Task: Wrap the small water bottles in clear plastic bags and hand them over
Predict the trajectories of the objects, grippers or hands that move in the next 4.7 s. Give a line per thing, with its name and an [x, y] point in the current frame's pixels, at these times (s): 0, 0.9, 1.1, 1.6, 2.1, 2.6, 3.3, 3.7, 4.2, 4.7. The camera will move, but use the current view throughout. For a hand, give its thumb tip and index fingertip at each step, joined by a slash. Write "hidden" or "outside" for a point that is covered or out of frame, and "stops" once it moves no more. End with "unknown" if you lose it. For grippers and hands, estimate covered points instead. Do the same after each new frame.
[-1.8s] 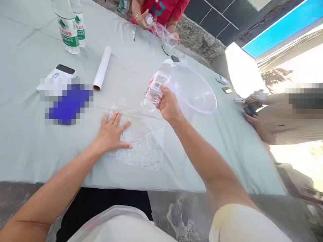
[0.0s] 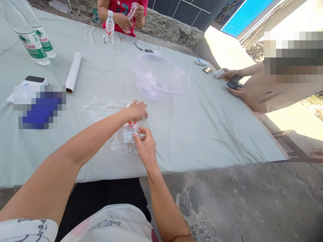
small water bottle with red label: [130, 131] [111, 122] [108, 122] [111, 127] [104, 123] [74, 139] [86, 136] [114, 119] [117, 110] [124, 107]
clear plastic wrap sheet: [113, 131] [98, 127] [96, 128] [101, 133] [94, 135] [81, 140] [88, 136] [115, 119] [118, 111] [125, 107]
left hand: [138, 117]/[144, 119] [107, 133]/[111, 114] [105, 142]/[111, 114] [102, 145]/[108, 118] [81, 164]/[92, 131] [71, 143]/[65, 135] [76, 150]/[75, 138] [93, 120]/[96, 112] [108, 113]/[107, 108] [117, 113]/[128, 116]
right hand: [134, 134]/[137, 130] [117, 141]/[107, 135] [117, 140]/[107, 136] [116, 130]/[113, 123] [100, 137]/[99, 128] [69, 126]/[62, 130] [94, 113]/[91, 112] [139, 106]/[136, 106] [129, 81]/[127, 83] [121, 89]/[127, 72]

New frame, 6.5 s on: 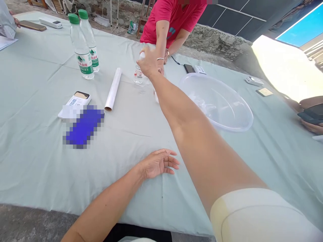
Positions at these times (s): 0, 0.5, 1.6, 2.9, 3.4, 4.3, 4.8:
small water bottle with red label: [140, 70] [143, 121] [142, 141] stops
clear plastic wrap sheet: [212, 110] [212, 110] [224, 96] [176, 160] [183, 166] [180, 168] [184, 168]
right hand: [138, 65]/[138, 55] [138, 115]/[141, 109] [230, 96]/[222, 97] [191, 151]/[192, 153] [207, 151]/[209, 153] [213, 154]/[209, 154] [213, 159]/[211, 154]

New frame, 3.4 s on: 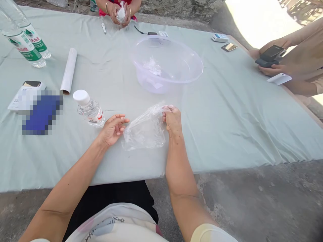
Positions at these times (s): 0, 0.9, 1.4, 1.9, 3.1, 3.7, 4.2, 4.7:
small water bottle with red label: [90, 110] [90, 110] [90, 110] [90, 110] [90, 110] [148, 74] [132, 128] [133, 126]
clear plastic wrap sheet: [144, 128] [146, 132] [149, 131] [147, 135] [106, 151] [108, 140] [107, 139] [109, 135]
left hand: [126, 119]/[124, 118] [118, 120]/[119, 119] [121, 117]/[121, 120] [117, 124]/[118, 126] [76, 141]/[73, 146] [81, 132]/[80, 132] [76, 123]/[85, 132] [98, 153]/[95, 137]
right hand: [162, 109]/[163, 110] [172, 112]/[170, 113] [171, 116]/[171, 113] [176, 121]/[176, 120] [114, 111]/[114, 96] [142, 72]/[133, 70] [123, 123]/[130, 116] [122, 120]/[129, 114]

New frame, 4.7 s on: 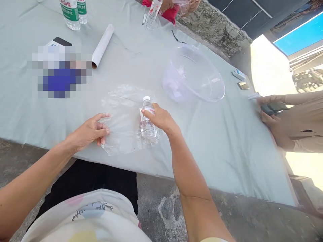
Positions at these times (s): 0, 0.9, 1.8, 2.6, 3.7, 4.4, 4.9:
small water bottle with red label: [148, 120] [146, 111] [150, 110] [151, 110] [154, 112] [143, 111] [136, 114]
clear plastic wrap sheet: [129, 120] [128, 130] [138, 126] [130, 119] [128, 123] [126, 122] [120, 128]
left hand: [114, 132]/[111, 117] [105, 131]/[104, 118] [129, 142]/[125, 135] [107, 112]/[106, 112] [154, 113]/[158, 109] [133, 106]/[138, 103] [131, 93]/[133, 99]
right hand: [143, 110]/[148, 107] [140, 104]/[148, 97] [148, 123]/[156, 104] [154, 122]/[154, 105] [161, 121]/[161, 123] [144, 125]/[143, 116] [139, 128]/[135, 124]

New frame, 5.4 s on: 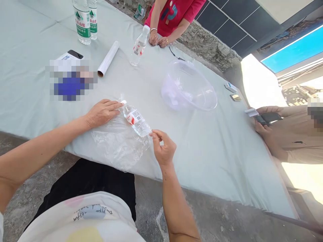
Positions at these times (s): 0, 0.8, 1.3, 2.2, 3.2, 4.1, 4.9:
small water bottle with red label: [136, 120] [118, 125] [104, 141] [150, 122] [155, 114] [145, 55] [172, 40]
clear plastic wrap sheet: [121, 136] [103, 134] [100, 139] [142, 128] [155, 114] [145, 55] [172, 40]
left hand: [116, 111]/[120, 116] [93, 110]/[97, 110] [82, 124]/[80, 123] [151, 123]/[150, 118] [133, 101]/[135, 112] [136, 112]/[136, 103] [138, 112]/[137, 103]
right hand: [154, 132]/[150, 130] [120, 137]/[125, 126] [94, 167]/[90, 160] [174, 114]/[162, 112] [165, 120]/[169, 120] [150, 50]/[156, 42] unknown

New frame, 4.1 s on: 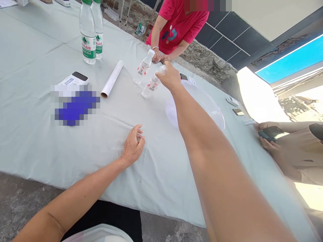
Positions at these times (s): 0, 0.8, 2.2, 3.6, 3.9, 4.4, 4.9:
small water bottle with red label: [153, 83] [189, 80] stops
clear plastic wrap sheet: hidden hidden [142, 136] [146, 162] [144, 164] [151, 158] [155, 156]
clear plastic wrap sheet: [153, 83] [184, 73] stops
left hand: [142, 138]/[141, 127] [144, 139]/[143, 127] [148, 134]/[143, 134] [139, 158]/[145, 147] [137, 162]/[146, 146] [137, 158]/[140, 140] [141, 141]/[136, 135]

